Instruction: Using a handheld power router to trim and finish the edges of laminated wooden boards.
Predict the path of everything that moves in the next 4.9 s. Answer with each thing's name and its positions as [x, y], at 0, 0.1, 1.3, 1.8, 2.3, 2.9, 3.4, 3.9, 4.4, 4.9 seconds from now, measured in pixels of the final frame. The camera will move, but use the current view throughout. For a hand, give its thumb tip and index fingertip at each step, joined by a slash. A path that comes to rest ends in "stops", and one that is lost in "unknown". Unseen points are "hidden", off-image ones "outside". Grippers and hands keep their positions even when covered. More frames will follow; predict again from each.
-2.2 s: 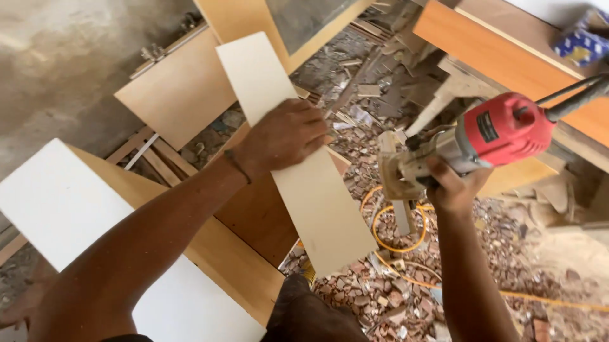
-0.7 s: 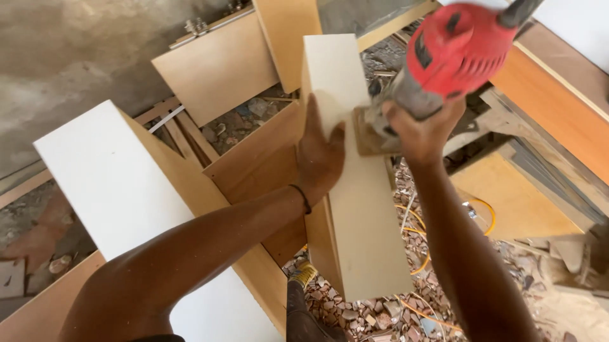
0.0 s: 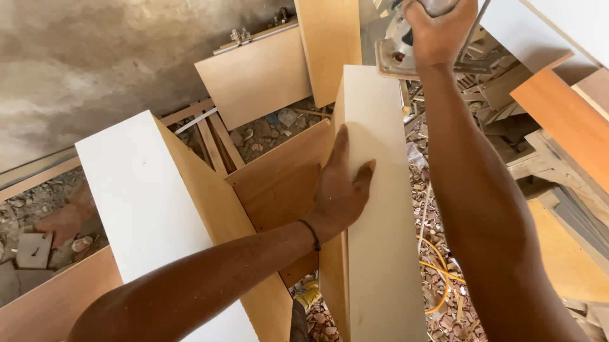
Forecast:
red and silver trim router: [419, 24] [436, 34] outside outside outside outside outside outside outside outside
white laminated wooden drawer: [373, 204] [377, 208] [350, 194] [406, 209] [388, 228] [356, 234] [357, 233] [360, 242] [359, 249] [356, 233]
left hand: [373, 160]/[341, 116] [375, 161]/[343, 111] [402, 162]/[390, 88] [438, 197]/[525, 139] [389, 247]/[498, 258] [391, 287]/[476, 281] [404, 304]/[485, 282] [401, 312]/[490, 301] [401, 319]/[490, 307] [359, 271]/[447, 260]
right hand: [413, 6]/outside [427, 20]/[459, 0] outside outside outside outside outside outside [583, 301]/outside outside

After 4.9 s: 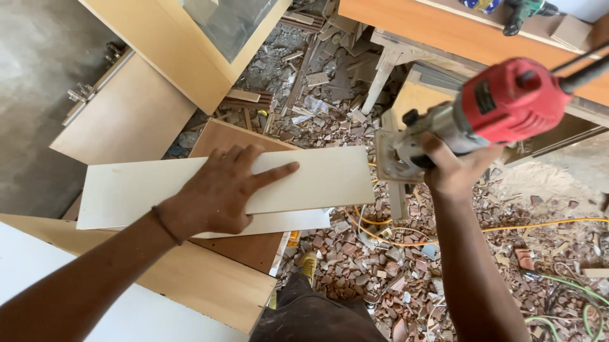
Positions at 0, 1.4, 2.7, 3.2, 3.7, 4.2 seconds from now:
red and silver trim router: [473, 119] [438, 208] [272, 58] outside [184, 10] [369, 49]
white laminated wooden drawer: [224, 190] [258, 151] [284, 171] [288, 170] [283, 165] [265, 174]
left hand: [254, 217]/[303, 160] [212, 96]/[172, 43] [174, 74]/[166, 73] [174, 68]/[171, 70] [177, 72]/[172, 72] [213, 93]/[195, 64]
right hand: [428, 137]/[451, 108] [394, 236]/[390, 184] [260, 100]/[260, 58] [191, 19]/outside outside [351, 72]/[358, 56]

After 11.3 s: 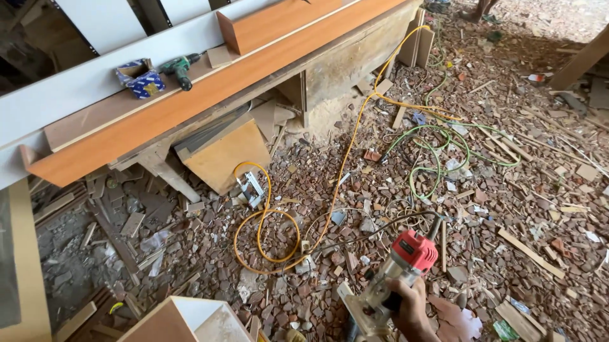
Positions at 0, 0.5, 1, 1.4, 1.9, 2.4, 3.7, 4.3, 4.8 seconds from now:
red and silver trim router: [398, 271] [402, 272] [408, 255] [394, 262] [378, 265] [288, 282] [272, 260] [221, 207] [260, 211]
right hand: [392, 284]/[388, 267] [395, 283]/[392, 264] [399, 271]/[393, 253] [387, 282]/[380, 261] [367, 287]/[359, 255] [267, 331]/[266, 298] [251, 303]/[253, 261] [202, 247]/[206, 215] [235, 239]/[238, 221]

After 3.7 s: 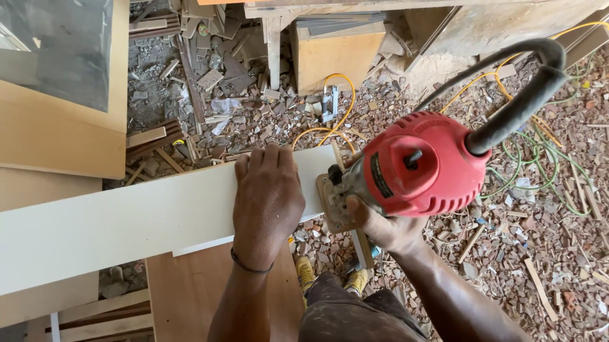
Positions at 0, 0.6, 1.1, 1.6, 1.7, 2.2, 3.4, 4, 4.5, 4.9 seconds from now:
red and silver trim router: [395, 176] [371, 93] [415, 117] [469, 187] [471, 189] [464, 209] [432, 193] [403, 140] [372, 78] [420, 170]
white laminated wooden drawer: [167, 217] [175, 215] [178, 218] [167, 227] [169, 230] [168, 216] [185, 227] [178, 230] [174, 216] [202, 205]
left hand: [292, 170]/[288, 159] [293, 175]/[292, 162] [299, 179]/[285, 157] [314, 205]/[294, 148] [312, 212]/[296, 153] [273, 222]/[266, 154] [293, 206]/[281, 143] [293, 211]/[285, 147] [298, 227]/[289, 159] [246, 223]/[220, 164]
right hand: [354, 207]/[369, 168] [330, 127]/[346, 94] [371, 135]/[380, 117] [435, 202]/[448, 174] [439, 205]/[452, 180] [431, 232]/[431, 194] [380, 216]/[396, 162] [360, 165]/[373, 124] [343, 118]/[346, 86] [404, 207]/[409, 142]

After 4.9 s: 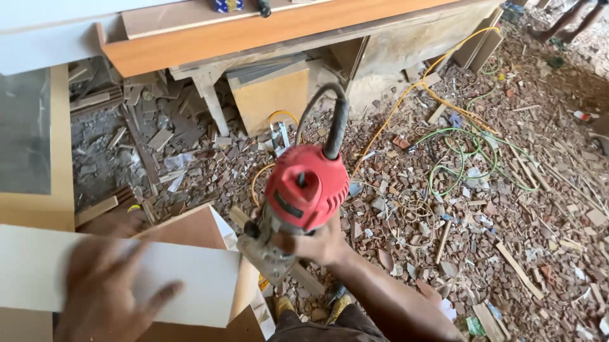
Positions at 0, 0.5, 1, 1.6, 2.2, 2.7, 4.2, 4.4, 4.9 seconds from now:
red and silver trim router: [295, 204] [303, 220] [290, 262] [271, 268] [216, 228] [123, 131] hidden [100, 110] [276, 277]
white laminated wooden drawer: [119, 280] [109, 269] [131, 230] [125, 225] [122, 227] [119, 233] [108, 221] [109, 224] [120, 229]
left hand: [171, 286]/[136, 234] [110, 258]/[39, 250] [133, 241]/[80, 215] [124, 237]/[72, 227] [116, 242]/[73, 233] [138, 235]/[58, 234] [116, 226]/[55, 228] [107, 234]/[55, 233] [107, 243]/[59, 236]
right hand: [282, 242]/[285, 181] [289, 260]/[288, 225] [263, 314]/[254, 246] [243, 318]/[229, 259] [199, 279]/[187, 232] [119, 179]/[119, 149] unknown

